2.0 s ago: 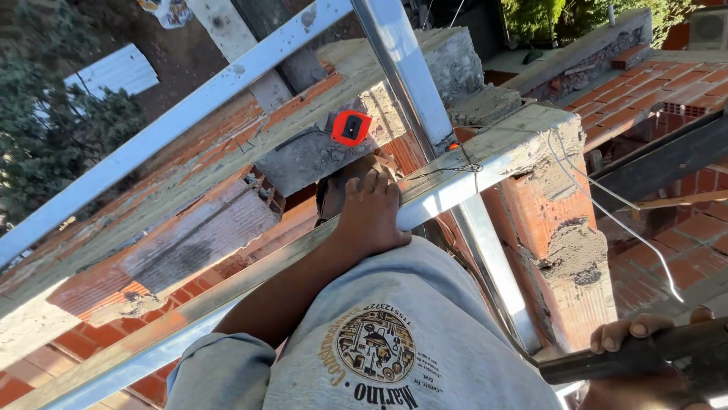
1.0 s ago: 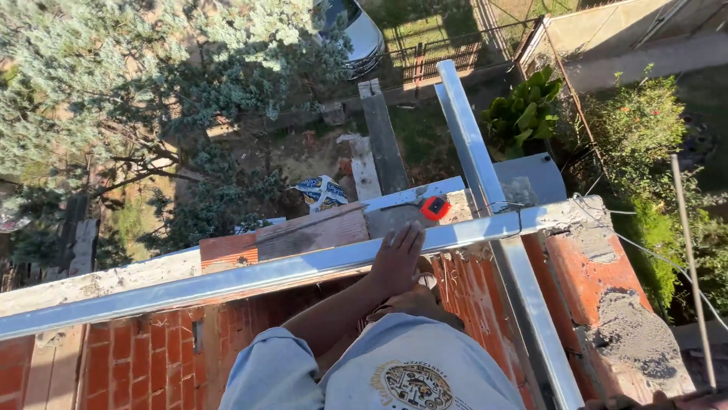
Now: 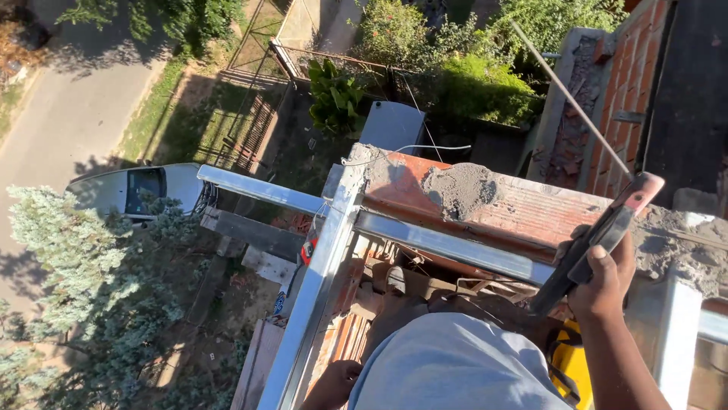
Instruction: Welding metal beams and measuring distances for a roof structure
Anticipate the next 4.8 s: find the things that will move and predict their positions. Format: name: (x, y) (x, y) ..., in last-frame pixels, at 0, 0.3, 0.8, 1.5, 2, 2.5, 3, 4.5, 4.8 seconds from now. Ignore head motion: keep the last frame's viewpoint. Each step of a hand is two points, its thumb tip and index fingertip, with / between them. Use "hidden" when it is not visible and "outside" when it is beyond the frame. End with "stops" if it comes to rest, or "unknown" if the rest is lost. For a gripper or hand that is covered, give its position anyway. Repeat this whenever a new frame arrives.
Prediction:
black and red welding electrode holder: (598, 240) (652, 214) (589, 175) (574, 189) (580, 200) stops
left hand: (362, 377)/(368, 376) (371, 359)/(371, 347) (374, 338)/(369, 328) (373, 294)/(371, 285) (386, 272)/(383, 258) (393, 263)/(391, 252) (425, 291)/(425, 276) (504, 258)/(504, 245) (503, 254)/(491, 255)
right hand: (593, 245)/(592, 232) (623, 214)/(683, 196) (592, 194)/(622, 167) (568, 236)/(598, 204) (584, 314)/(625, 303) (665, 395)/(694, 388) outside outside/(714, 352) outside

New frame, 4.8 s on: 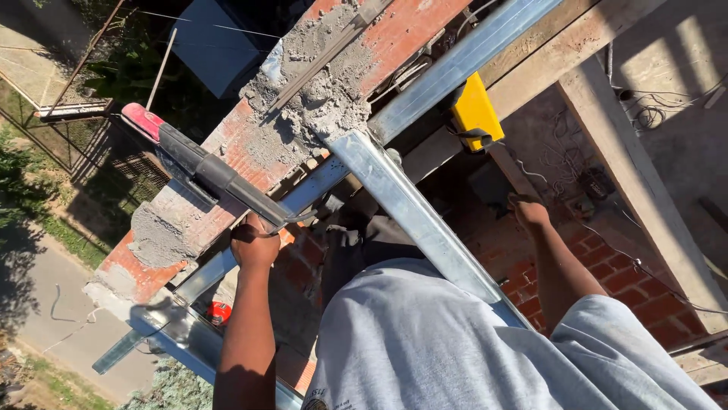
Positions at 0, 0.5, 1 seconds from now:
left hand: (264, 226)/(265, 228) (276, 243)/(264, 238) (269, 248)/(261, 241)
right hand: (504, 195)/(507, 205) (481, 190)/(485, 173) (429, 314)/(448, 303)

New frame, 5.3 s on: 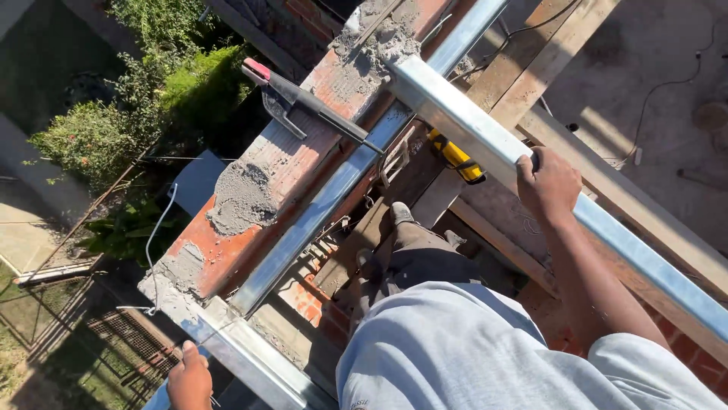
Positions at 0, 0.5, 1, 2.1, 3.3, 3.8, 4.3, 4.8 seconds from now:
flat-tipped steel chisel bar: hidden hidden hidden hidden (367, 203) (367, 203) (337, 232) (336, 282)
right hand: (524, 159)/(528, 170) (525, 158)/(532, 157) (525, 157)/(535, 152) (534, 157)/(536, 159) unknown

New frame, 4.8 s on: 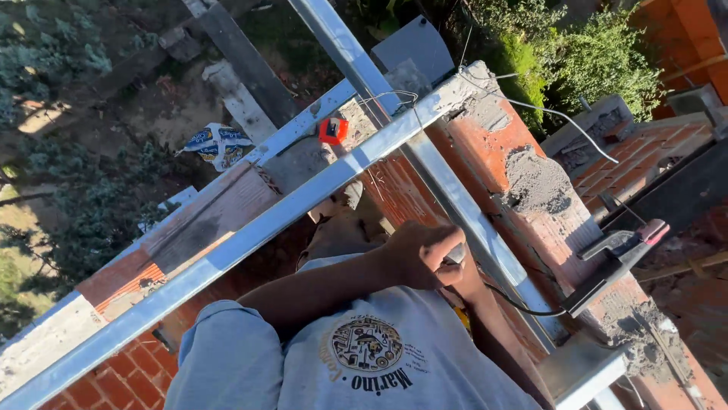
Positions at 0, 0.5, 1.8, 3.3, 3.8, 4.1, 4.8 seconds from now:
flat-tipped steel chisel bar: (455, 253) (490, 24) outside outside outside outside outside
left hand: (461, 263)/(458, 242) (352, 167)/(343, 141) (358, 152)/(323, 128) (357, 138)/(327, 126) (360, 148)/(327, 126) (363, 147)/(331, 129) (365, 151)/(331, 129)
right hand: (439, 264)/(446, 249) (539, 9)/(535, 23) outside/(395, 3) outside outside/(386, 4) outside outside

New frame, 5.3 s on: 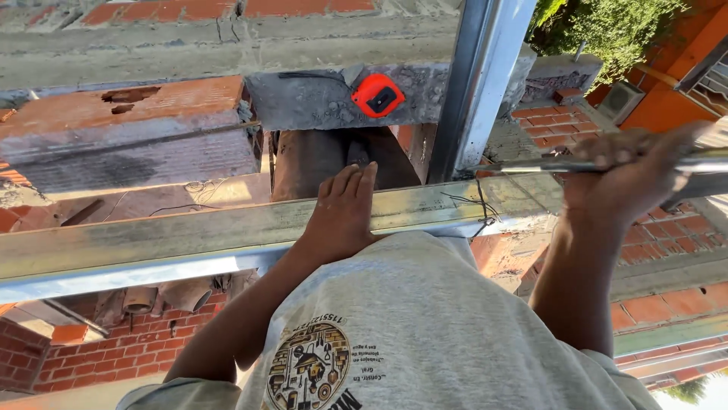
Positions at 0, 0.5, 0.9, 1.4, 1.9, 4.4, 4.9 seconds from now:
flat-tipped steel chisel bar: (626, 164) (608, 147) (625, 158) (600, 133) (598, 141) hidden (560, 294)
left hand: (396, 233)/(373, 160) (384, 229)/(373, 159) (385, 225)/(371, 160) (378, 224)/(371, 159) (377, 224)/(372, 157) (368, 223)/(371, 219) (361, 231)/(355, 229)
right hand: (682, 125)/(629, 150) (640, 115)/(592, 148) (690, 139)/(640, 177) (626, 107)/(595, 135) (624, 113)/(594, 142) unknown

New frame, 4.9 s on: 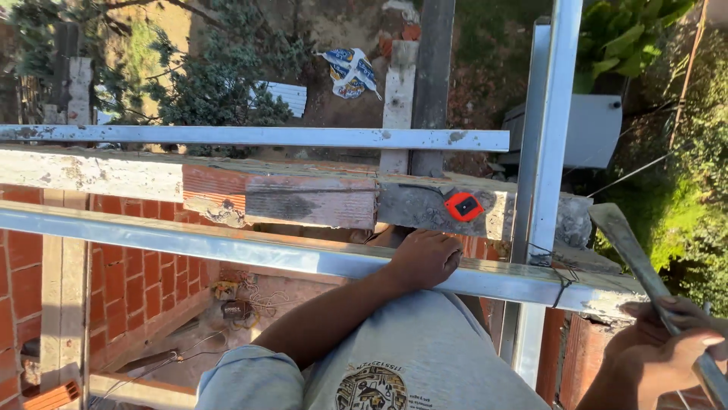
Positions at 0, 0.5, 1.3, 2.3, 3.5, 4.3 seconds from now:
flat-tipped steel chisel bar: (665, 302) (526, 321) (379, 231) (332, 205) (322, 211) hidden
left hand: (457, 255)/(453, 256) (500, 344)/(518, 314) (366, 229)/(368, 220) (319, 212)/(317, 200) (370, 157)/(360, 148) (541, 338)/(597, 294)
right hand: (713, 333)/(677, 316) (547, 332)/(543, 330) (419, 257)/(419, 235) (369, 207)/(369, 191) (489, 371)/(491, 366) outside

